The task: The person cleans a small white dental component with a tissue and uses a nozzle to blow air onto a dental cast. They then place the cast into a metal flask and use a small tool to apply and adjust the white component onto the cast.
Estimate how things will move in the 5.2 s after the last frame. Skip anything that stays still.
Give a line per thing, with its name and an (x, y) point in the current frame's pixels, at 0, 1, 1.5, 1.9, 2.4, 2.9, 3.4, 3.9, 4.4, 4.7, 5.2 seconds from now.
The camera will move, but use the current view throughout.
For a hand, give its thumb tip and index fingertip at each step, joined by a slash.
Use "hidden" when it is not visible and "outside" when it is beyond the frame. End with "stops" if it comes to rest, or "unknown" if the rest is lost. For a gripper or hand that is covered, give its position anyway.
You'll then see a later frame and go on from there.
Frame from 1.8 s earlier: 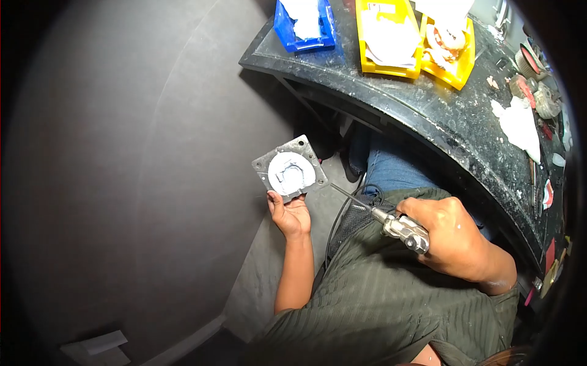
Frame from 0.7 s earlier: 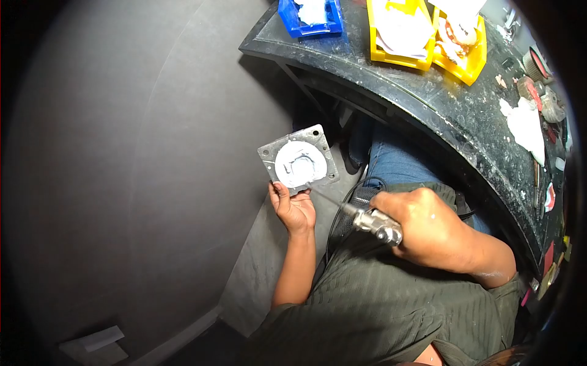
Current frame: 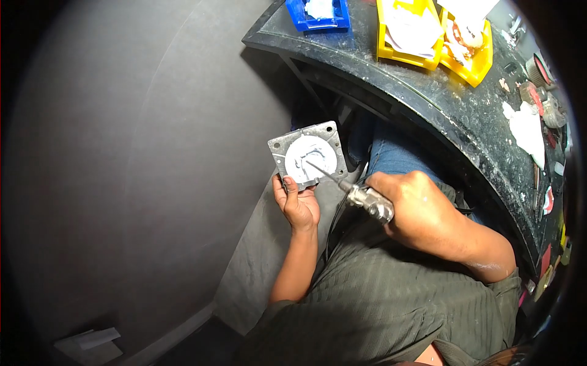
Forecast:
metal flask with dental cast: (308, 156) (303, 156) (303, 156) (304, 157) (305, 157) (310, 158) (311, 158) (309, 157) (308, 157) (308, 157) (321, 162)
metal air blow gun: (368, 199) (384, 198) (388, 194) (386, 195) (386, 196) (384, 193) (372, 207) (390, 196) (393, 197) (392, 197) (520, 305)
left hand: (283, 177)/(287, 167) (279, 177)/(282, 166) (278, 177)/(282, 167) (280, 178)/(283, 167) (280, 179)/(285, 166) (285, 179)/(287, 166) (286, 177)/(287, 168) (285, 177)/(287, 166) (283, 177)/(285, 166) (283, 178)/(284, 166) (290, 176)/(306, 149)
right hand: (384, 209)/(384, 200) (398, 206)/(392, 196) (401, 204)/(396, 195) (400, 205)/(394, 194) (398, 206)/(395, 197) (397, 204)/(396, 196) (386, 216)/(387, 206) (403, 207)/(399, 196) (404, 205)/(401, 198) (406, 208)/(400, 200) (512, 309)/(508, 295)

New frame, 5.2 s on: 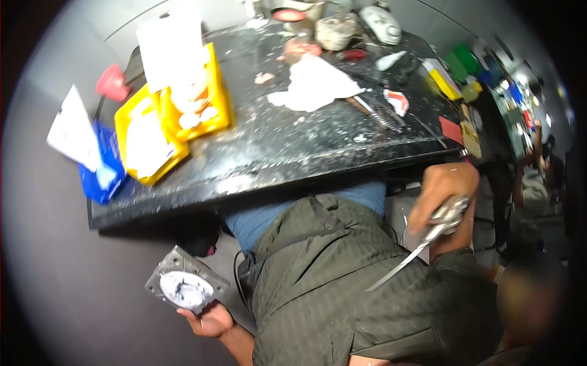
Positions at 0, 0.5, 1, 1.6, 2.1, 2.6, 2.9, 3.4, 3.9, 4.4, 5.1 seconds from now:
metal flask with dental cast: (187, 285) (255, 209) (258, 137) (262, 144) (259, 147) (255, 163) (260, 165) (271, 148) (276, 128) stops
metal air blow gun: (445, 219) (465, 177) (453, 163) hidden hidden hidden hidden hidden hidden hidden hidden
white tissue: (314, 84) (314, 84) (314, 84) (314, 84) (307, 81) (259, 91) stops
small white tooth piece: hidden hidden (369, 90) (369, 90) (369, 90) (369, 90) (369, 90) (360, 85) (305, 118) stops
left hand: (176, 311)/(173, 284) (242, 245)/(242, 187) (239, 177)/(245, 127) (236, 170)/(244, 132) (216, 166)/(232, 131) (205, 178)/(222, 142) (208, 177)/(225, 141) (233, 153)/(232, 134) (251, 139)/(238, 121) stops
right hand: (439, 231)/(420, 229) (459, 187)/(455, 178) (444, 164)/(447, 161) (454, 165)/(456, 156) (312, 93)/(312, 87) (370, 28)/(375, 37) (373, 80)/(374, 75) (364, 83)/(365, 78) (312, 113)/(307, 101) (307, 118)/(302, 105) (311, 116)/(307, 105)

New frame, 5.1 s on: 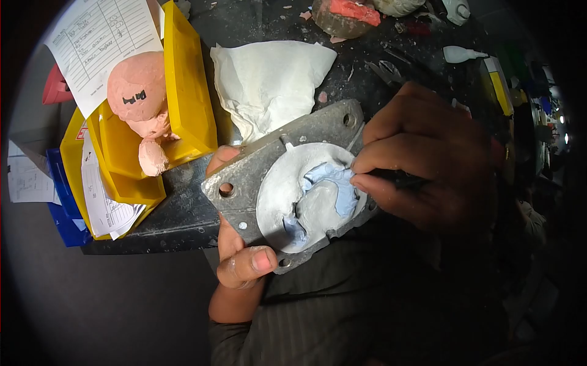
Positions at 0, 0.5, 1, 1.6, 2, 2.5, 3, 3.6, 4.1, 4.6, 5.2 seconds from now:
metal flask with dental cast: (298, 189) (290, 185) (289, 184) (287, 181) (285, 180) (296, 189) (321, 196) (325, 174) stops
small white tooth piece: (350, 173) (338, 164) (335, 159) (335, 157) (333, 156) (348, 170) (337, 162) (349, 131) (355, 129) (352, 133) (349, 134)
left hand: (265, 256)/(229, 143) (278, 258)/(218, 151) (270, 255)/(215, 164) (270, 250)/(219, 164) (210, 255)/(208, 162) (167, 239)/(222, 136) (180, 217)/(254, 141) (196, 206)/(284, 123) (214, 185)/(294, 127) (190, 214)/(282, 127) (194, 224)/(284, 137)
right hand: (368, 179)/(369, 165) (360, 166)/(361, 160) (357, 162)/(355, 156) (362, 161)/(357, 157) (359, 162)/(354, 158) (369, 175)/(361, 154) (465, 183)/(467, 151) (378, 128)/(374, 117) (365, 139)/(364, 127) (375, 134)/(376, 125) (375, 136)/(374, 130)

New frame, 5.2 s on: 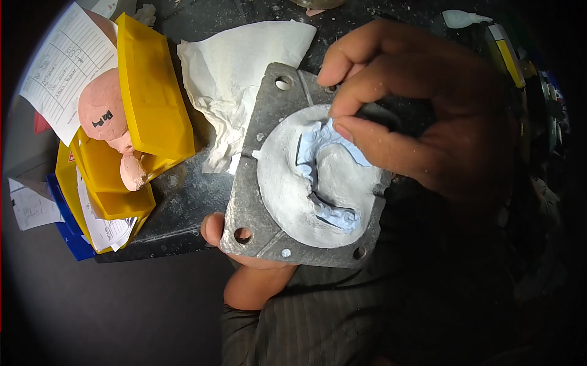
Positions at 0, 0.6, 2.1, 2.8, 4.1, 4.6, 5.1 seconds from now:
metal flask with dental cast: (311, 170) (315, 179) (237, 210) (235, 208) stops
small white tooth piece: (330, 121) (335, 133) hidden hidden hidden hidden hidden
red wax sheet: hidden hidden (511, 131) (508, 130) (508, 107) (367, 159) (367, 159)
small white glue bottle: hidden hidden (533, 157) (531, 137) (538, 140) (479, 174) (431, 168)
left hand: (180, 233)/(262, 130) (192, 227)/(281, 125) (150, 268)/(194, 152) (152, 255)/(192, 144) (151, 254)/(183, 147) unknown
right hand: (365, 119)/(361, 112) (389, 165)/(387, 116) (543, 151)/(549, 139) (516, 134)/(520, 120) (509, 131)/(526, 101) (442, 200)/(450, 125) (419, 181)/(417, 145)

